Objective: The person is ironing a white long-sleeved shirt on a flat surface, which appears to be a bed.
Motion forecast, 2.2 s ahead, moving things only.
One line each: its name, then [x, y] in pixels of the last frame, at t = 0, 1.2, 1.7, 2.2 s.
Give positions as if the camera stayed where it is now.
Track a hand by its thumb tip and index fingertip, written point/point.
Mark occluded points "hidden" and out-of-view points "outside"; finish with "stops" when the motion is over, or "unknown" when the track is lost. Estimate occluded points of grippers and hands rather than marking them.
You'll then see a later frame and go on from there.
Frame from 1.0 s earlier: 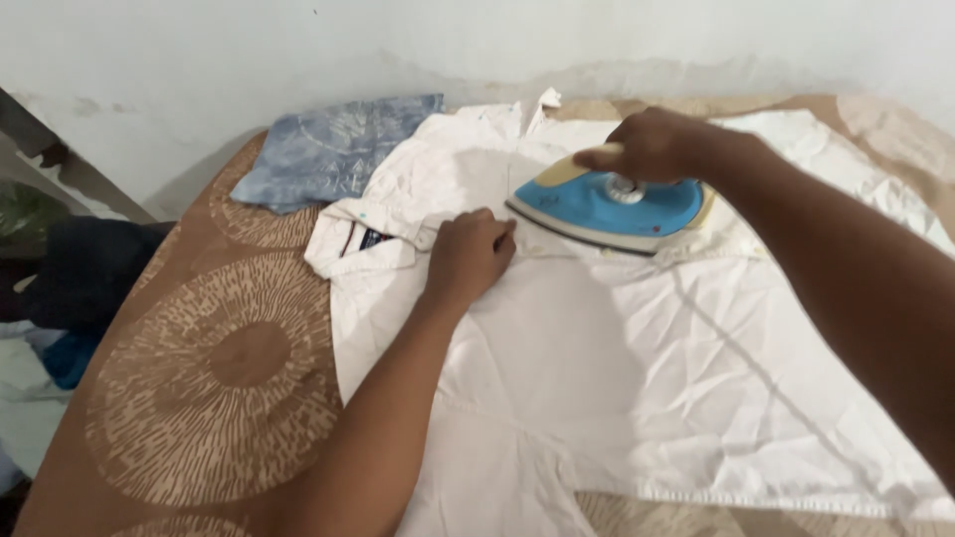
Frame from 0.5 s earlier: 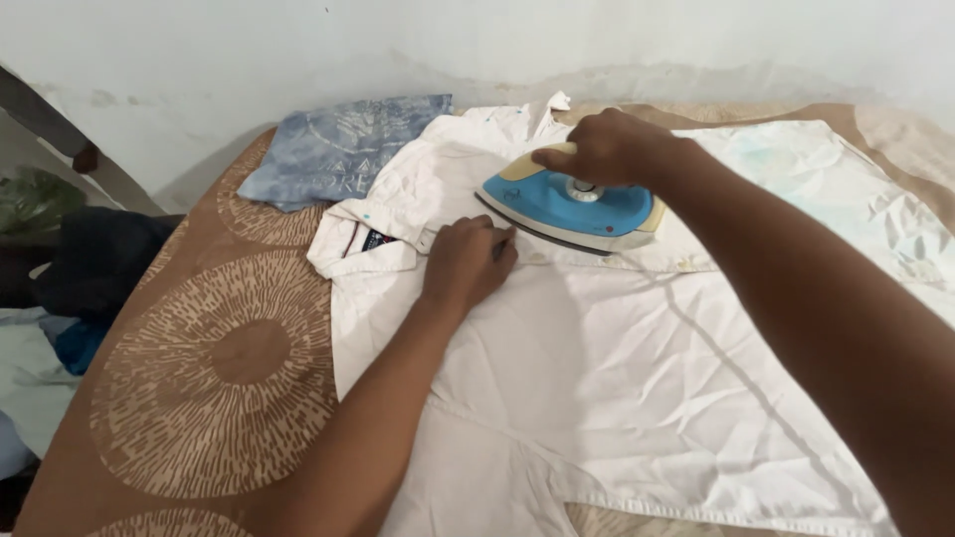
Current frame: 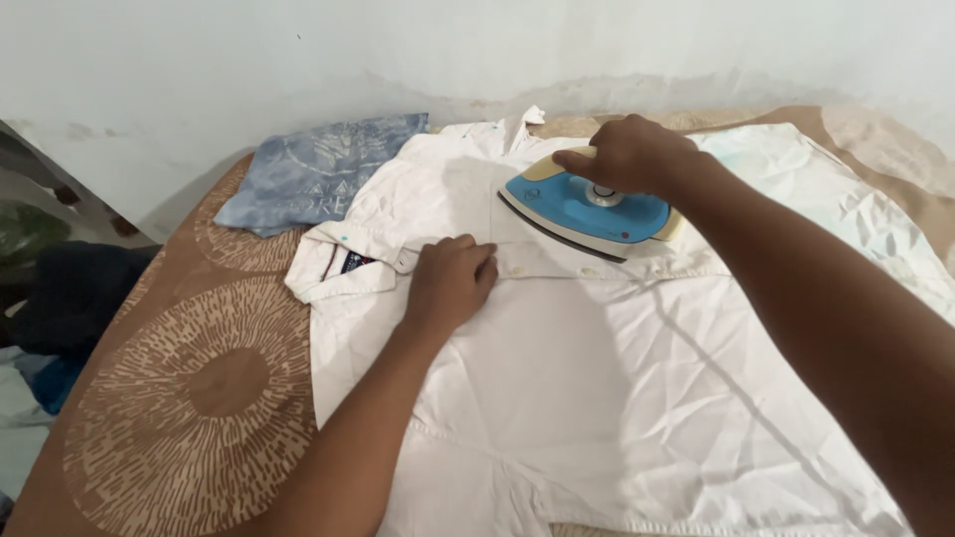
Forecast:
blue and cream clothes iron: [592, 207] [583, 184] [631, 211] [604, 181]
right hand: [556, 161]/[603, 172] [550, 131]/[600, 158] [598, 152]/[650, 185] [583, 120]/[621, 147]

